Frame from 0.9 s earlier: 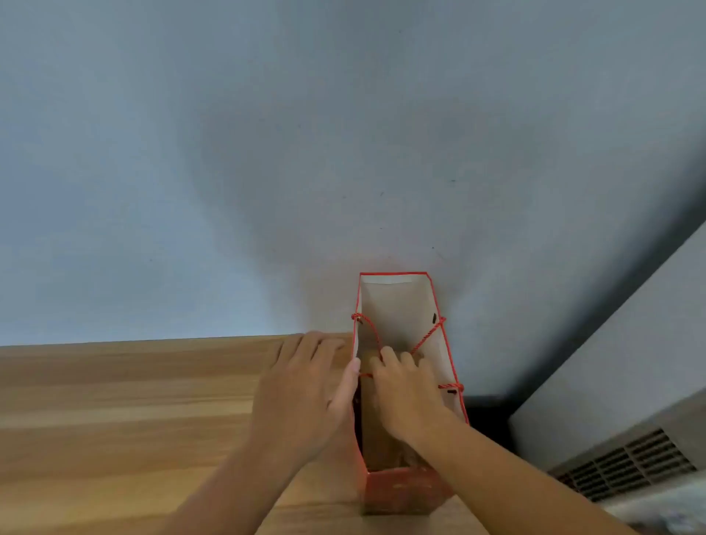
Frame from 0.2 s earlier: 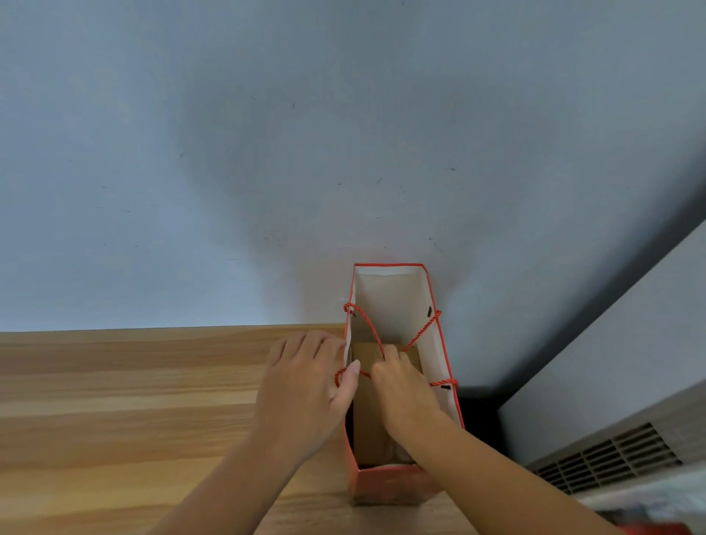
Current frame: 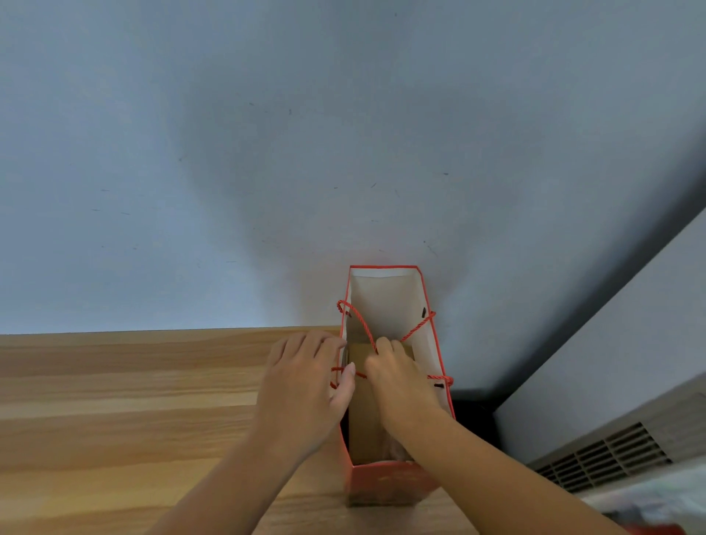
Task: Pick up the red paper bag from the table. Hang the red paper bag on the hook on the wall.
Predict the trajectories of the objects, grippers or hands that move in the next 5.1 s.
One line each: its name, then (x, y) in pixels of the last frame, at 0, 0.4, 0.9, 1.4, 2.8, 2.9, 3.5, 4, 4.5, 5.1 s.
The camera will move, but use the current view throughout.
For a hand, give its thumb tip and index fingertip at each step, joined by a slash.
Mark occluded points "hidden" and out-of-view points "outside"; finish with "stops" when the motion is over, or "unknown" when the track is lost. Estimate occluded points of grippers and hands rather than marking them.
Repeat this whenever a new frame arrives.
red paper bag with rope handles: (392, 390) (390, 414) (338, 447) outside outside outside outside outside outside outside
left hand: (349, 368)/(343, 353) (406, 362)/(398, 372) (358, 322)/(367, 334) (76, 429)/(91, 421) outside outside outside outside outside outside
right hand: (385, 388)/(373, 360) (380, 314)/(360, 304) (362, 314)/(351, 314) (134, 408)/(133, 382) outside outside outside outside outside outside

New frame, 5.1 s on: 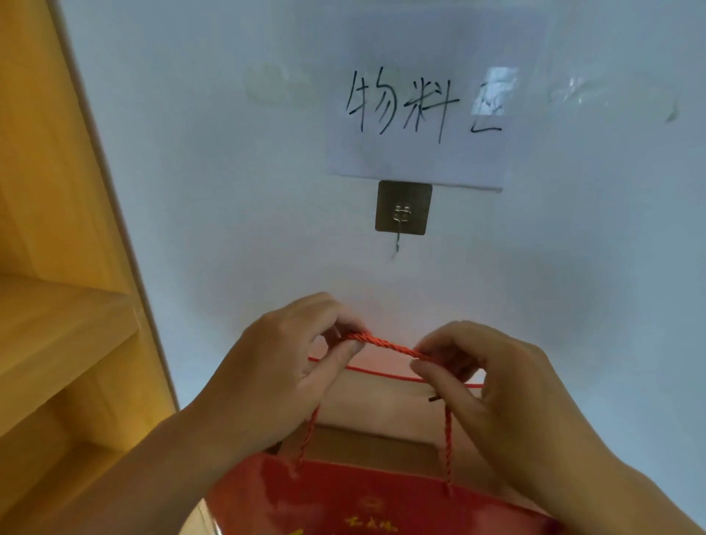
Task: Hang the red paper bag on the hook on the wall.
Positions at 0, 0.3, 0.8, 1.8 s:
red paper bag with rope handles: (375, 469) (366, 376) (369, 332) (387, 364)
left hand: (360, 345)/(370, 338) (360, 283)/(367, 278) (362, 226)/(366, 216) (390, 269)/(383, 258)
right hand: (415, 371)/(418, 368) (402, 297)/(408, 296) (407, 233)/(409, 234) (406, 275)/(420, 278)

